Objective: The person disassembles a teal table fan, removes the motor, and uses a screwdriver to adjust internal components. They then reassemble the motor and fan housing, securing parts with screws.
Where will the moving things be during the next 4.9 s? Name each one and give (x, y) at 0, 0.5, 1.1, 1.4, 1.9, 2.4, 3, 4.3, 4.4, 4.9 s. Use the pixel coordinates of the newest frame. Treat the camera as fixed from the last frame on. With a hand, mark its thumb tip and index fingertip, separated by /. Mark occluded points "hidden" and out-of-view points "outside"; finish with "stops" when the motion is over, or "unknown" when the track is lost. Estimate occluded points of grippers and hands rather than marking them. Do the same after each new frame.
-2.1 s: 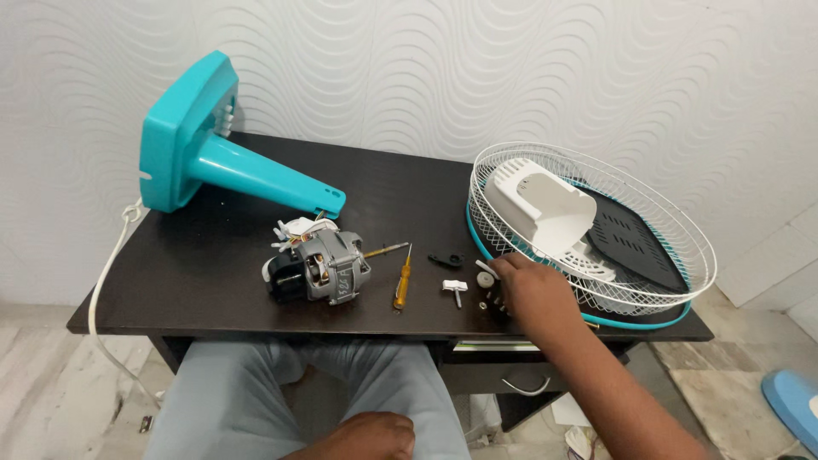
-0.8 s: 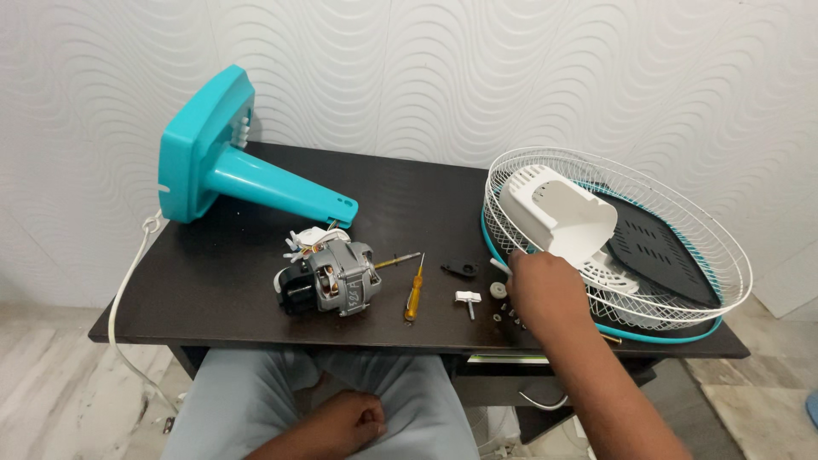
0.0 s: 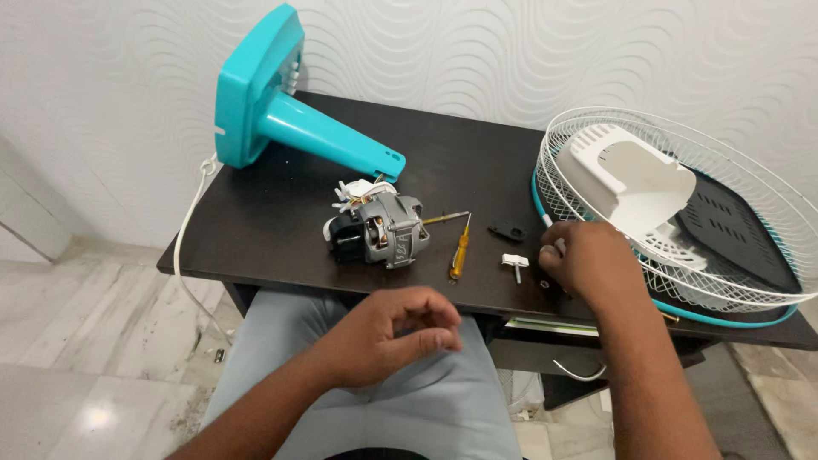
grey fan motor: (386, 230) (386, 230) (386, 230) (386, 230) (386, 230) (386, 230) (386, 230) (386, 230) (386, 230) (403, 222)
white plastic shaft: (551, 227) (418, 220) (385, 227) (378, 226) (362, 249) (370, 251) (354, 257) (357, 266) (360, 268) (372, 264)
small round white gear: (483, 252) (400, 249) (361, 248) (349, 238) (329, 223) (337, 233) (351, 254) (354, 265) (356, 265) (369, 262)
left hand: (444, 340)/(451, 329) (363, 230)/(375, 205) (366, 265)/(371, 236) (350, 247)/(359, 228) (322, 226)/(341, 211) (329, 240)/(349, 225) (347, 262)/(356, 247) (347, 276)/(355, 256) (350, 277)/(355, 258) (347, 246)/(355, 209)
right hand: (545, 257)/(547, 240) (407, 259)/(406, 237) (369, 257)/(375, 237) (366, 257)/(365, 237) (367, 264)/(374, 246) (374, 264)/(379, 246) (359, 269)/(365, 253) (357, 280)/(366, 255) (359, 279)/(369, 257) (363, 275)/(377, 249)

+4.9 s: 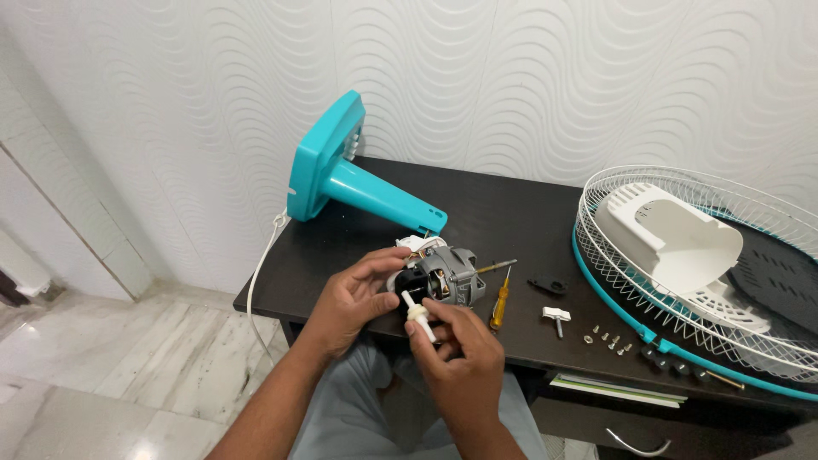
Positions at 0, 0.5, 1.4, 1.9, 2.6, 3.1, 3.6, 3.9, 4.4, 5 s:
white plastic shaft: (419, 316) (421, 302) (422, 325) (420, 313) (416, 305) (422, 307) (422, 307) (418, 307) (423, 304) (430, 303)
small round white gear: (417, 313) (419, 296) (421, 321) (417, 309) (412, 300) (416, 294) (415, 293) (412, 290) (417, 295) (423, 297)
left hand: (398, 298)/(406, 264) (398, 283)/(398, 258) (401, 288)/(405, 268) (398, 282)/(409, 270) (399, 281)/(413, 269) (403, 295)/(411, 272) (405, 298)/(416, 272) (403, 295)/(413, 272) (404, 298)/(416, 275) (409, 309)/(416, 273)
right hand: (411, 325)/(424, 301) (413, 309)/(430, 293) (414, 332)/(430, 319) (412, 321)/(430, 303) (408, 312)/(422, 296) (413, 307)/(425, 293) (411, 307)/(420, 284) (412, 322)/(421, 293) (419, 312)/(428, 306) (423, 309)/(433, 305)

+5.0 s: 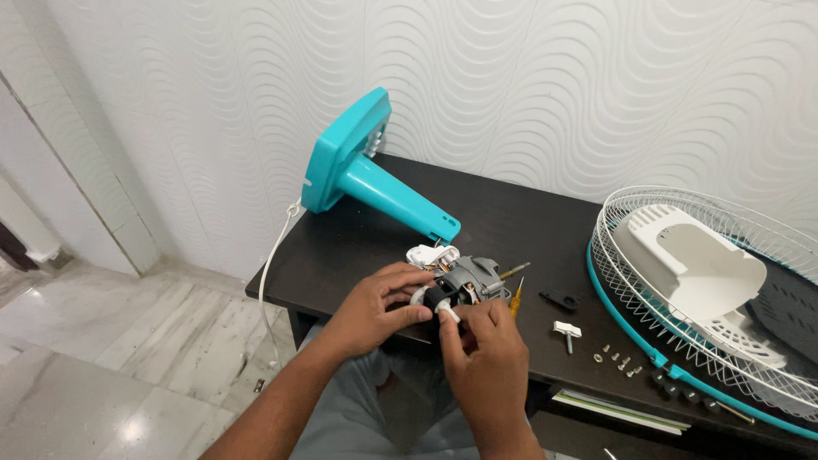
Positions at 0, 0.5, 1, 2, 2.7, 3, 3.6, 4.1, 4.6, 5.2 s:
left hand: (427, 316)/(435, 280) (434, 324)/(438, 285) (434, 325)/(438, 283) (434, 323)/(432, 274) (434, 324)/(433, 276) (437, 321)/(426, 264) (437, 322)/(429, 273) stops
right hand: (443, 317)/(453, 314) (452, 317)/(458, 314) (448, 310)/(459, 327) (446, 316)/(460, 322) (449, 313)/(461, 325) (452, 314)/(457, 330) (453, 312)/(461, 333) (452, 319)/(460, 311) (452, 310)/(461, 324) (451, 308)/(458, 333)

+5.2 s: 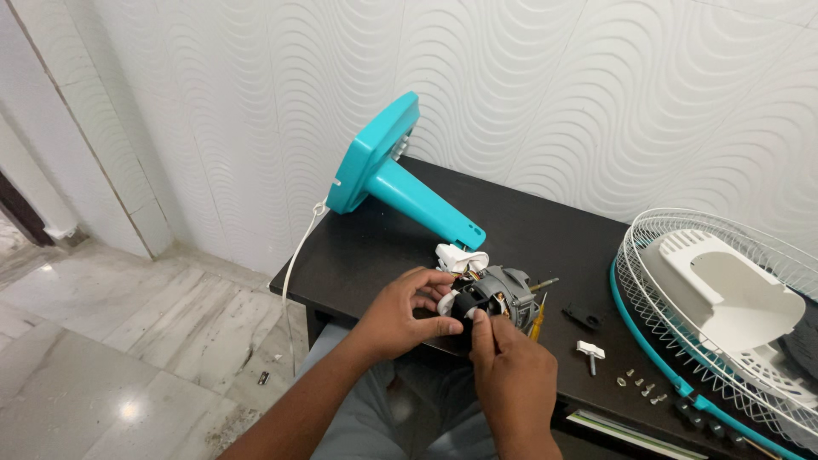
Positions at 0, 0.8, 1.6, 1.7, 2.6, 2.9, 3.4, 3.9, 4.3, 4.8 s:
right hand: (476, 316)/(481, 342) (478, 318)/(489, 350) (480, 318)/(478, 352) (480, 320)/(477, 355) (475, 325)/(481, 328) (477, 328)/(487, 332) (477, 323)/(481, 337) (478, 328)/(484, 316) stops

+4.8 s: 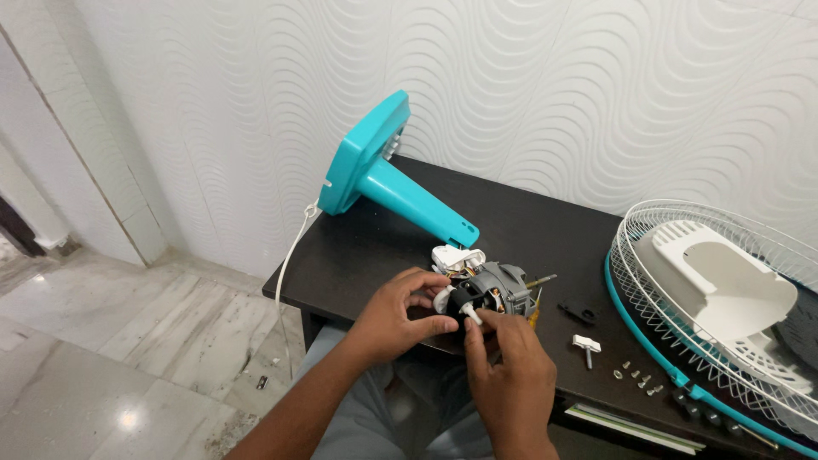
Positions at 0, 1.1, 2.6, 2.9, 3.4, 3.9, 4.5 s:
right hand: (468, 325)/(478, 317) (469, 325)/(477, 321) (493, 351)/(506, 341) (489, 354)/(498, 351) (489, 367)/(496, 364) (565, 399)/(569, 384) (444, 371)/(470, 313)

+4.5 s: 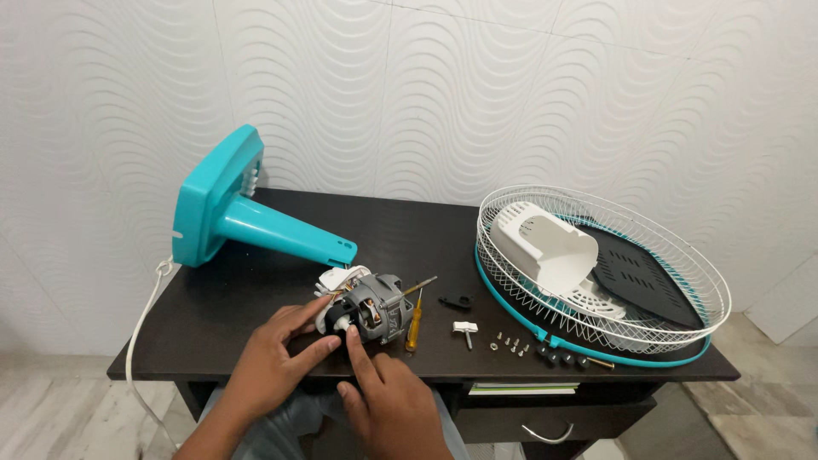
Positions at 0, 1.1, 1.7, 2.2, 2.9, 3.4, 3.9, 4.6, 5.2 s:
grey fan motor: (374, 308) (372, 308) (376, 311) (368, 299) (366, 304) (367, 304) (363, 293) (364, 303) (366, 306)
black plastic gearbox cover: (458, 303) (458, 303) (454, 291) (367, 336) (344, 331) (334, 344) (332, 328) (337, 325) (337, 322)
left hand: (334, 344)/(327, 295) (331, 338)/(327, 298) (336, 340)/(328, 299) (328, 337)/(321, 296) (326, 345)/(326, 296) (324, 348)/(328, 315) (326, 346)/(315, 295) stops
right hand: (340, 394)/(353, 330) (471, 306)/(475, 292) (465, 293)/(462, 286) (386, 333)/(382, 311) (355, 347)/(362, 339) (349, 354)/(351, 336) (351, 320)/(343, 313) (363, 341)/(368, 324) (337, 387)/(365, 337)

